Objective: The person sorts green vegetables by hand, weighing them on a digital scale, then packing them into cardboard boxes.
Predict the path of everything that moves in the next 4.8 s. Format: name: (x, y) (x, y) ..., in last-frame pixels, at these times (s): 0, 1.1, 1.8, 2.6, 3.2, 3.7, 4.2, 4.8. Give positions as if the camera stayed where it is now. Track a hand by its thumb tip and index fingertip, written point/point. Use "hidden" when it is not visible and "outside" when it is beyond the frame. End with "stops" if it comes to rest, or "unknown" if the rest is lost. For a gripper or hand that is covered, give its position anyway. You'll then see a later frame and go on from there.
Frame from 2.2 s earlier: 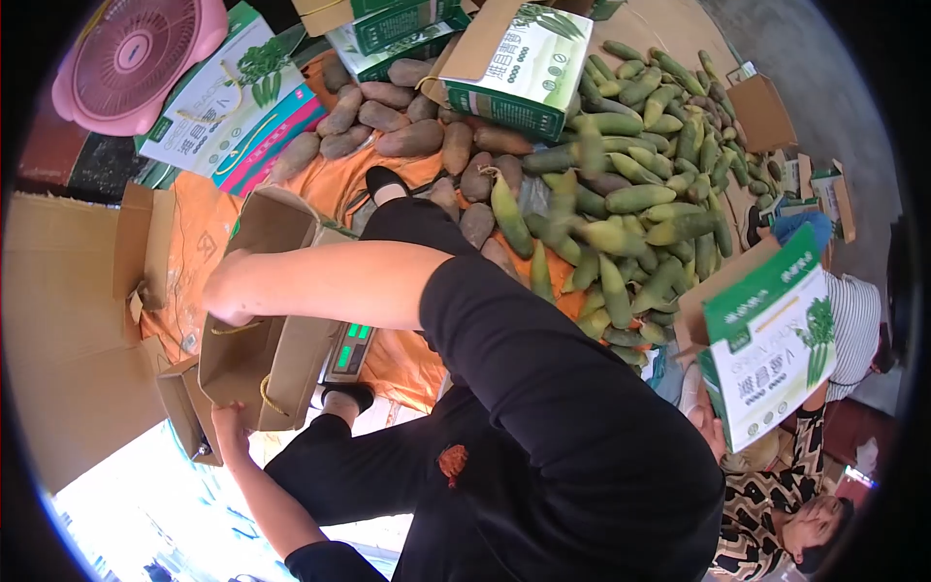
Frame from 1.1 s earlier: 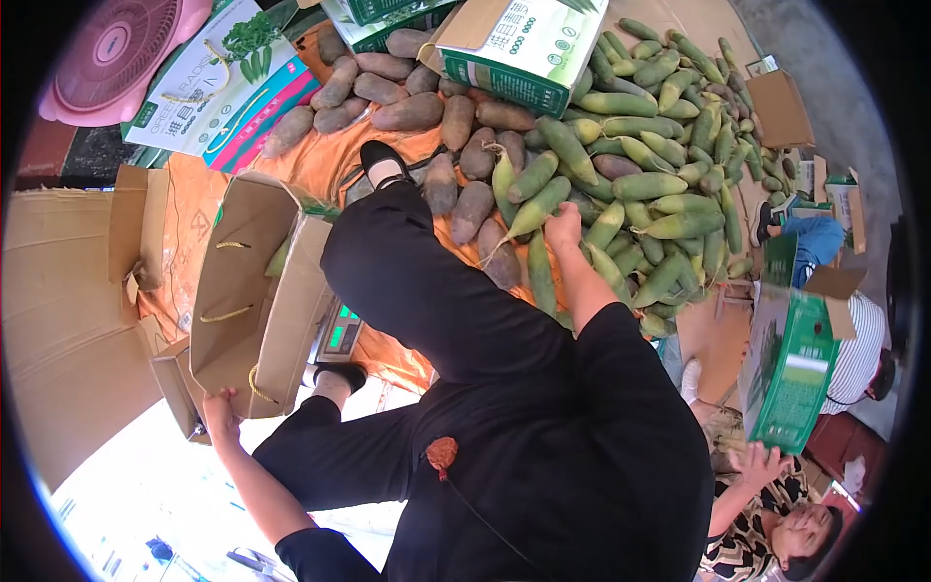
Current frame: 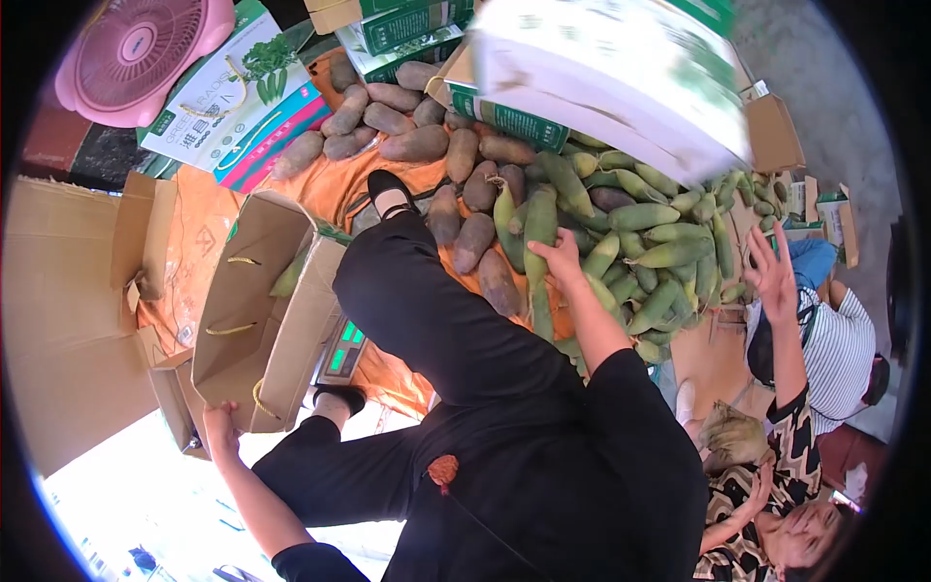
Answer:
white and green printed gift box: (611, 80) (611, 80) (611, 80) (611, 80) (514, 46) (504, 47) (556, 61) outside
green radish: (541, 227) (243, 366) hidden hidden hidden hidden hidden (288, 324)
right hand: (532, 240)/(550, 231) (264, 358)/(248, 350) (226, 364)/(214, 355) (592, 128)/(587, 136) (621, 66)/(615, 75) (604, 76)/(596, 83) (652, 134)/(647, 134) outside

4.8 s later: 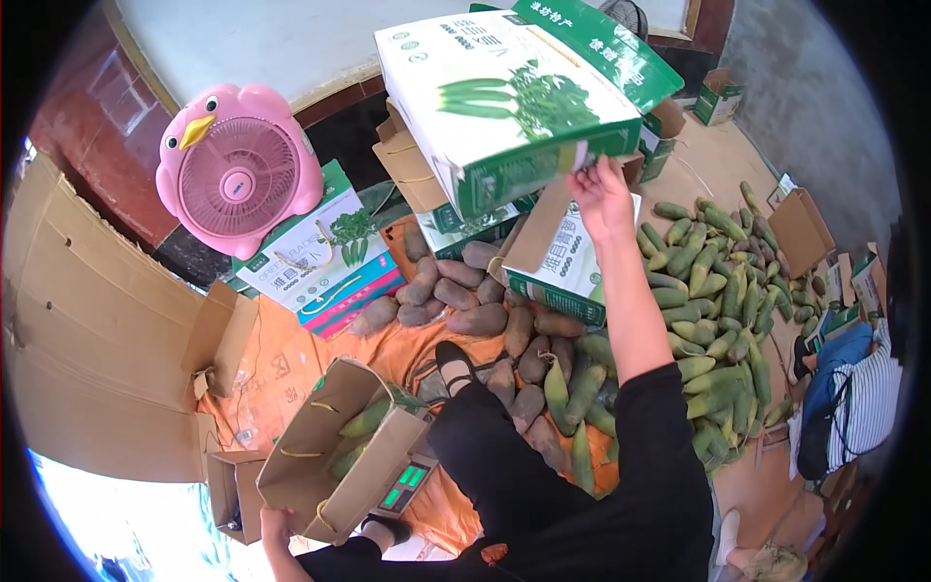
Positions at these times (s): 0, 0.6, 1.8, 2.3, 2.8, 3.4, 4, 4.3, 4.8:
white and green printed gift box: (516, 99) (473, 119) stops
green radish with long root: (557, 394) (557, 394) (557, 394) (559, 380) (560, 363) (323, 433) (336, 451) stops
right hand: (602, 159)/(598, 157) (500, 213)/(497, 207) (566, 375)/(571, 368) (554, 364)/(558, 364) (568, 353)/(563, 353) (278, 430)/(282, 434) (315, 412)/(312, 404) (495, 347)/(492, 340) (577, 397)/(593, 401)

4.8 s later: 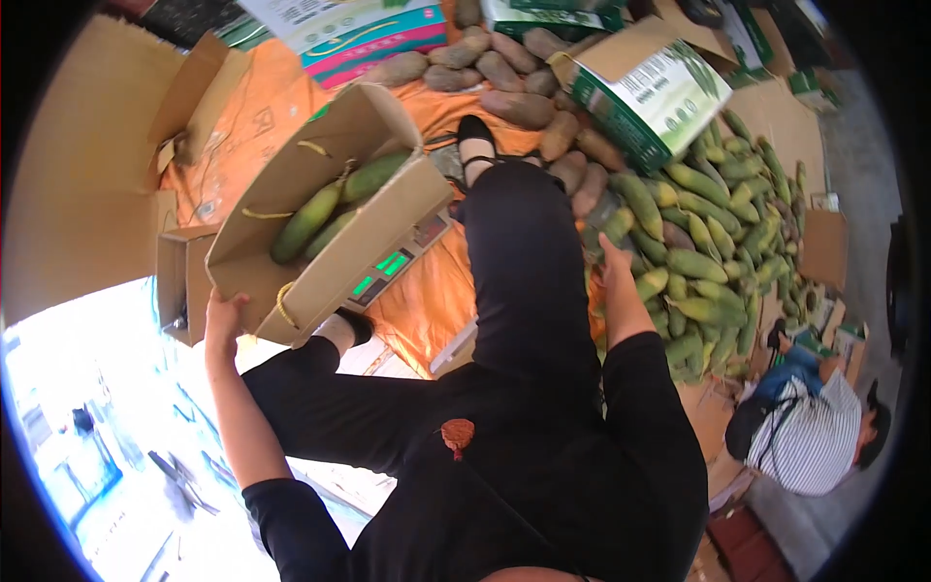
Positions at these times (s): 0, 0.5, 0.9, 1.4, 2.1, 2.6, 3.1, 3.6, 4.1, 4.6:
long green radish: (599, 223) (588, 188) (578, 162) (353, 152) (346, 227) stops
tapered green radish: (583, 291) (583, 291) (583, 291) (583, 291) (583, 291) (574, 300) (579, 275) (587, 235) (597, 166) (301, 145)
right hand: (602, 233)/(612, 246) (609, 245)/(605, 247) (595, 218)/(587, 200) (375, 155)/(360, 125) (567, 181)/(563, 167) (576, 276)/(585, 270) (569, 272)/(578, 265) (563, 233)/(560, 233) (597, 169)/(604, 147) (295, 102)/(293, 62)

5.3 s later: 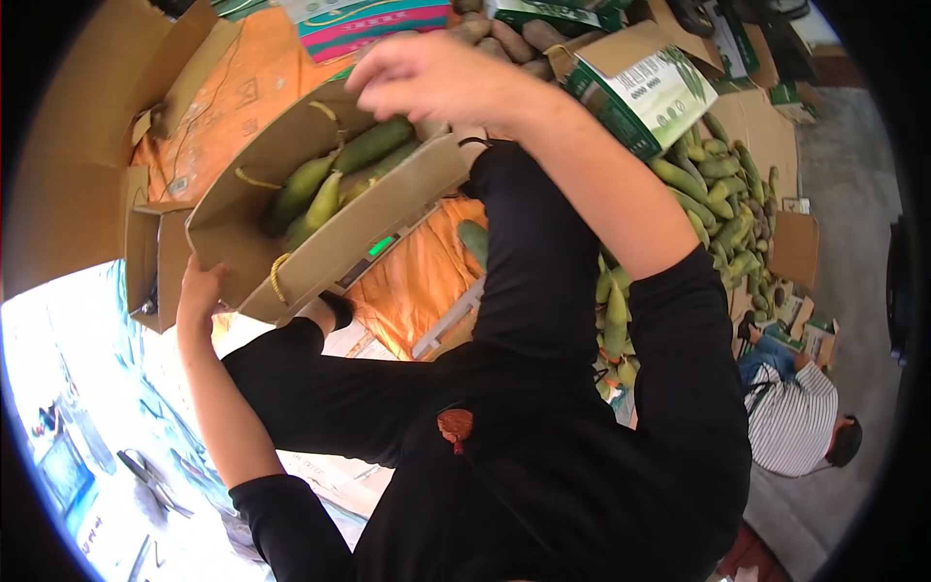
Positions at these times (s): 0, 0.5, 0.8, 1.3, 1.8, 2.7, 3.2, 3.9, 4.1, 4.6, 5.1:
open cardboard box with yellow rope handles: (327, 201) (316, 189) (313, 188) (323, 185) (325, 186) (320, 200) (320, 182) (319, 187) (317, 189) (327, 186) (322, 195)
thick green radish: (474, 242) hidden hidden hidden hidden (363, 91) (359, 128) (356, 163) stops
yellowish green radish: hidden (624, 275) (624, 275) (624, 275) (624, 275) (624, 275) (624, 275) (624, 275) (624, 275) (616, 282) (630, 191)
right hand: (372, 104)/(360, 91) (555, 207)/(555, 204) (532, 237)/(538, 235) (473, 224)/(472, 211) (515, 220)/(514, 207) (346, 72)/(372, 41) (337, 184)/(341, 163) (642, 219)/(645, 216) (624, 273)/(636, 266) (606, 309)/(621, 293) (626, 198)/(642, 170)

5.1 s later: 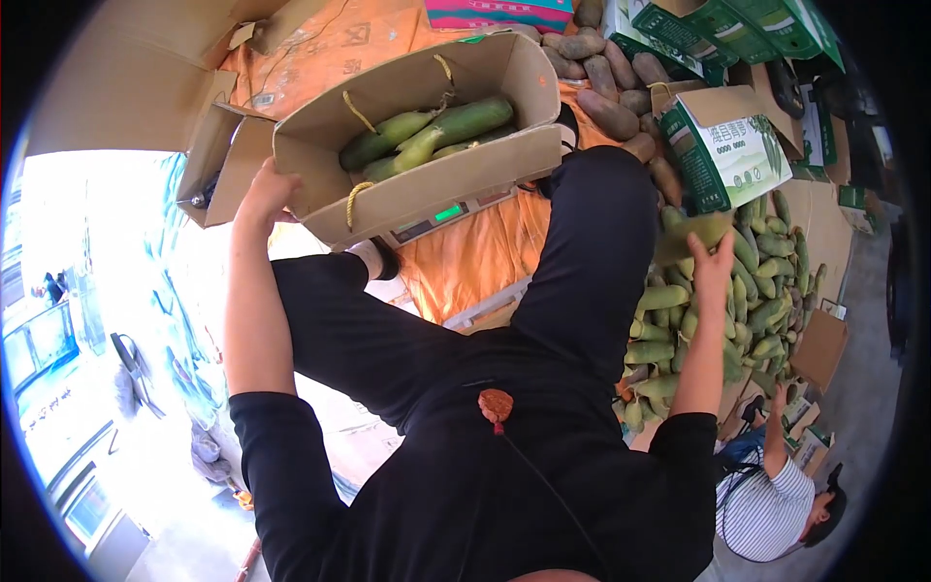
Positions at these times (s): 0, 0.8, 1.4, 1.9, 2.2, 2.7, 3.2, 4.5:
open cardboard box with yellow rope handles: (419, 143) (414, 147) (420, 146) (419, 140) (416, 136) (404, 134) (388, 128) (421, 139)
yellowish green radish: (695, 233) (375, 143) stops
green radish: hidden hidden hidden hidden (645, 331) (645, 330) (649, 330) (722, 171)
right hand: (692, 238)/(711, 217) (435, 100)/(454, 93) (688, 202)/(687, 193) (622, 310)/(619, 310) (594, 325)/(594, 322) (627, 325)/(640, 321) (617, 310)/(628, 316) (778, 193)/(779, 169)

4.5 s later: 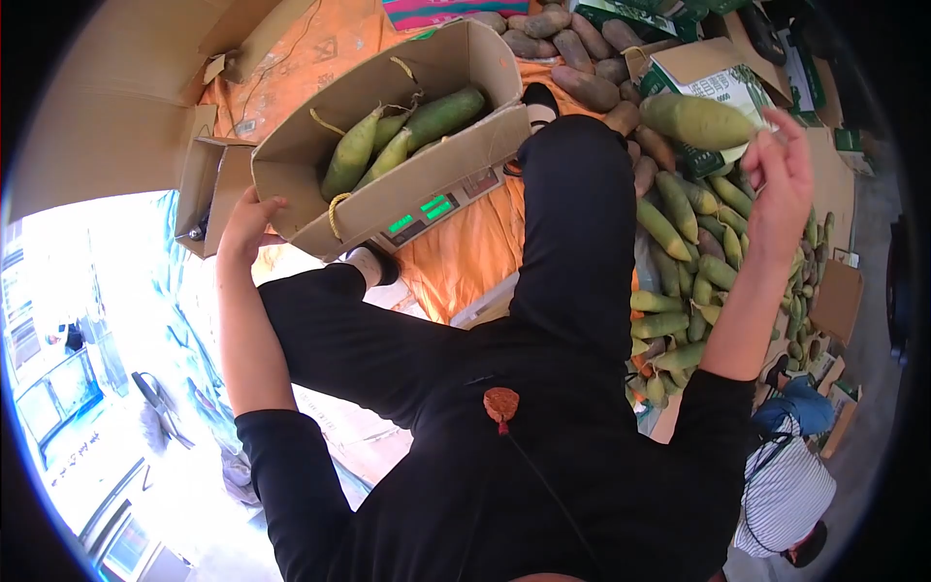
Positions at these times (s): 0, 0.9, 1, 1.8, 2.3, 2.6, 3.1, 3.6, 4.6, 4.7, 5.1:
open cardboard box with yellow rope handles: (393, 141) (390, 141) (393, 140) (387, 114) (186, 253) (215, 391) (377, 426) (424, 426) (372, 441) stops
green radish: (698, 119) (408, 100) (408, 100) (408, 100) (408, 100) (408, 100) (408, 100) hidden hidden hidden hidden
left hand: (282, 199)/(282, 187) (281, 197)/(279, 184) (281, 197)/(279, 184) (241, 201)/(250, 197) (144, 329)/(152, 320) (209, 446)/(213, 436) (340, 493)/(345, 492) (370, 490)/(372, 490) (209, 360)/(203, 351) (207, 293)/(202, 277) (379, 144)/(383, 114)
right hand: (763, 133)/(759, 107) (477, 21)/(480, 8) (496, 40)/(500, 26) (497, 27)/(488, 23) (202, 30)/(208, 25) (173, 277)/(172, 256) (354, 412)/(348, 382) (308, 417)/(305, 409) (586, 45)/(576, 29) (642, 62)/(638, 48) (674, 138)/(673, 129)

